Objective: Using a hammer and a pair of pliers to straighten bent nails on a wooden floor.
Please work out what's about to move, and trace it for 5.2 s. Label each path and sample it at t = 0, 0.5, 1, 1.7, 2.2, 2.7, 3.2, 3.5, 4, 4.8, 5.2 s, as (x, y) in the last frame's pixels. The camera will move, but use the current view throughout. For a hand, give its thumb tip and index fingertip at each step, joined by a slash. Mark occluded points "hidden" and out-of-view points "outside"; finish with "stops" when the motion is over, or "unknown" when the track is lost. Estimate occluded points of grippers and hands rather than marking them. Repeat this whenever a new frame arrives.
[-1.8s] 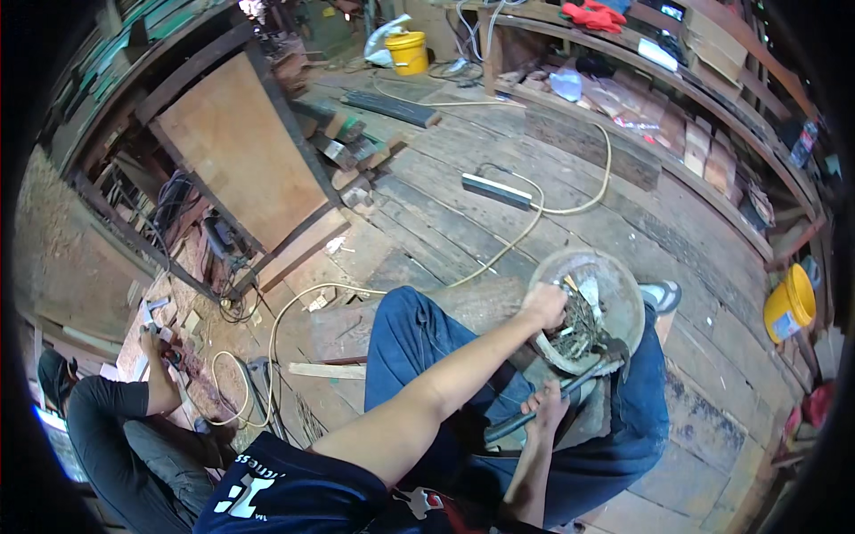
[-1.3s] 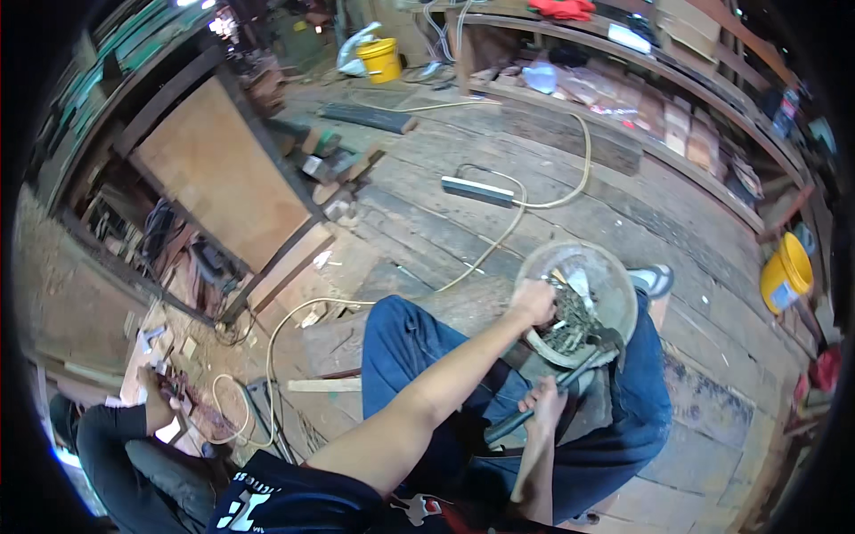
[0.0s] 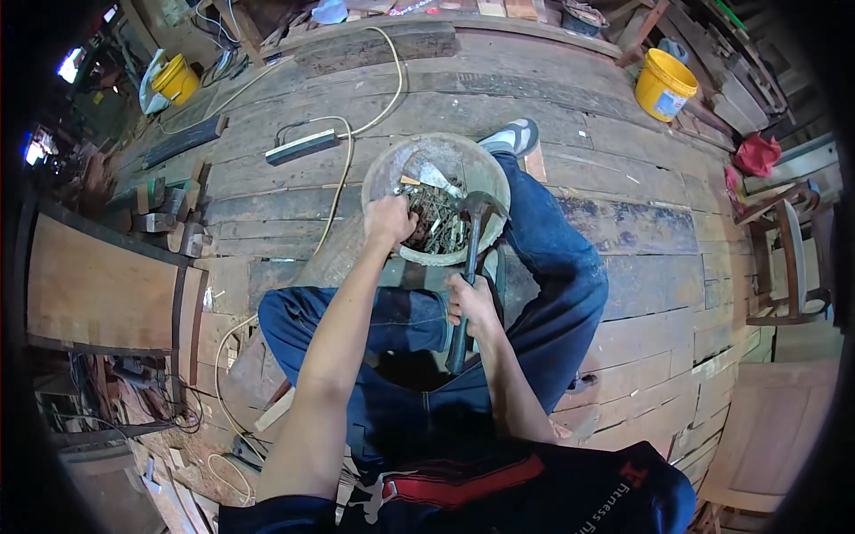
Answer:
claw hammer with dark handle: (470, 267) (469, 268) (468, 269) (471, 264) (473, 269) (475, 270) (477, 268) (454, 264) (373, 274) (374, 266) (379, 261)
long metal nail: hidden hidden hidden (317, 195) (310, 223) (345, 241) stops
left hand: (415, 218)/(401, 215) (416, 207)/(414, 199) (424, 204)/(421, 202) (316, 184)/(318, 182) (297, 219)/(295, 220) (329, 246)/(329, 244) (335, 247)/(336, 242) (335, 248)/(338, 243) (334, 253)/(332, 249) stops
right hand: (449, 277)/(450, 286) (447, 278)/(446, 286) (446, 278)/(448, 287) (451, 275)/(450, 281) (454, 273)/(454, 279) (453, 276)/(458, 282) (460, 276)/(470, 288) (438, 284)/(449, 294) (373, 290)/(387, 296) (370, 272)/(388, 281) (375, 269)/(389, 273)

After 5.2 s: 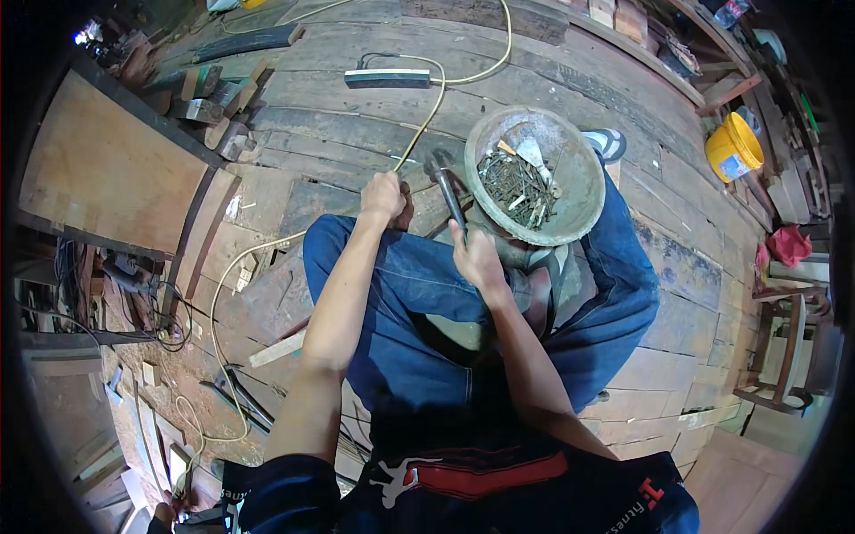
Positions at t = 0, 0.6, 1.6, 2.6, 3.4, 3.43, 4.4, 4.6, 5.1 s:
right hand: (454, 224)/(462, 233) (453, 225)/(460, 237) (451, 222)/(461, 232) (451, 224)/(461, 240) (449, 235)/(459, 255) (449, 235)/(459, 255) (449, 227)/(458, 238) stops

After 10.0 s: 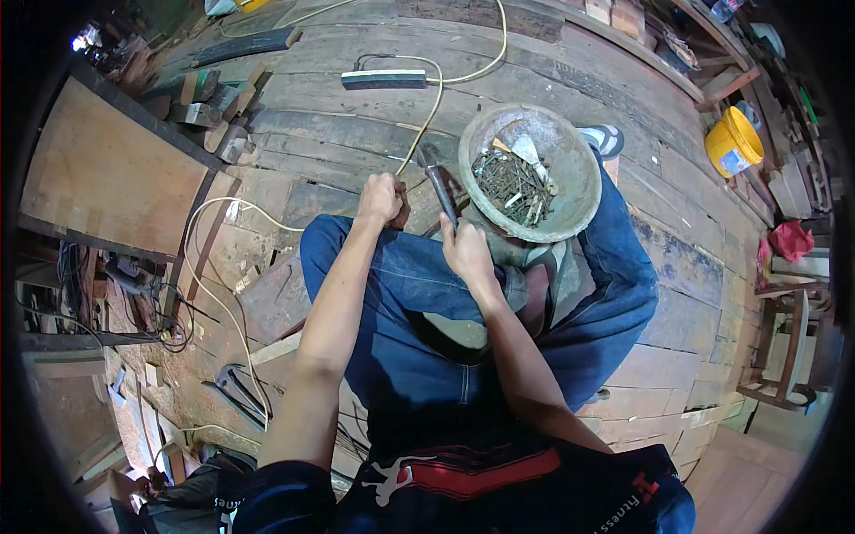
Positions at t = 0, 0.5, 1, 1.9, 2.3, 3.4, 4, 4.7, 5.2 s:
long metal nail: (413, 186) (414, 186) (412, 187) (412, 187) (410, 187) (377, 175) (381, 178) (390, 156) (398, 160)
left hand: (394, 196)/(398, 191) (394, 195)/(397, 191) (394, 194)/(399, 191) (394, 193)/(398, 191) (393, 196)/(393, 190) (374, 159)/(378, 161) (381, 160)/(385, 173) (392, 161)/(388, 155) (400, 165)/(394, 171)
right hand: (444, 217)/(455, 231) (446, 216)/(457, 231) (446, 214)/(457, 230) (441, 215)/(455, 230) (444, 215)/(458, 233) (450, 217)/(456, 234) (449, 226)/(458, 244) (450, 234)/(464, 256) (452, 231)/(465, 261)

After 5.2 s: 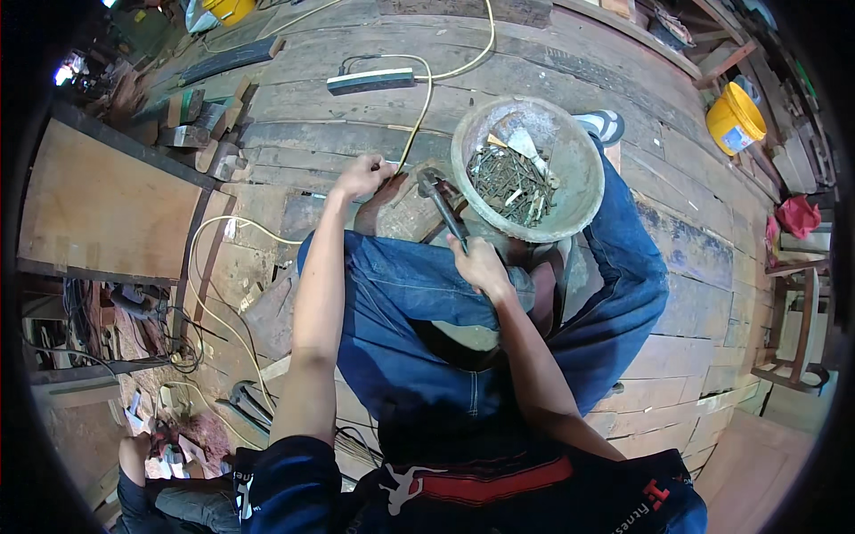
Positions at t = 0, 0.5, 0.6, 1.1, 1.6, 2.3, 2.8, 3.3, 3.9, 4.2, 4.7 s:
long metal nail: (391, 164) (402, 190) stops
left hand: (393, 170)/(388, 176) (401, 197)/(393, 189) (400, 197)/(393, 191) (396, 195)/(392, 191) (401, 205)/(394, 198) (394, 193)/(391, 187) (393, 194)/(393, 188) stops

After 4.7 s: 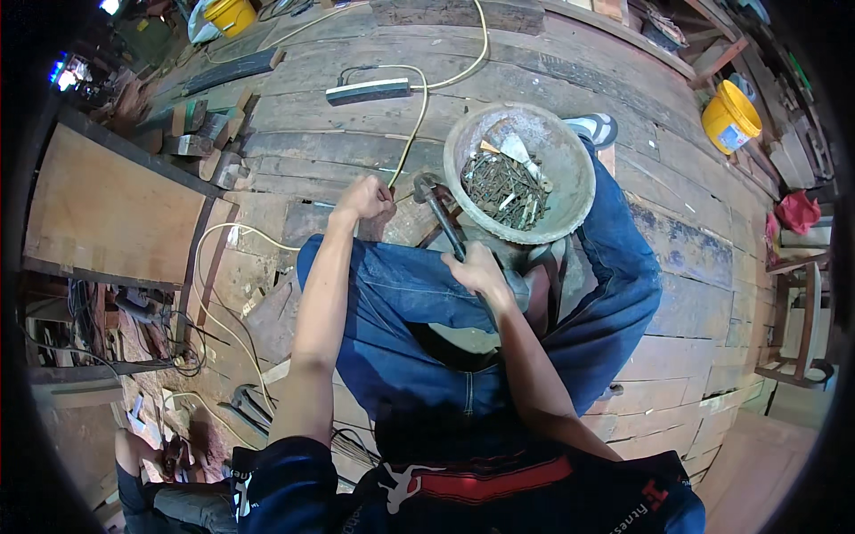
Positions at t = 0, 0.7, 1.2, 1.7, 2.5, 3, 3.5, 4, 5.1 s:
right hand: (447, 254)/(465, 274) (444, 241)/(457, 257) (435, 242)/(446, 254) stops

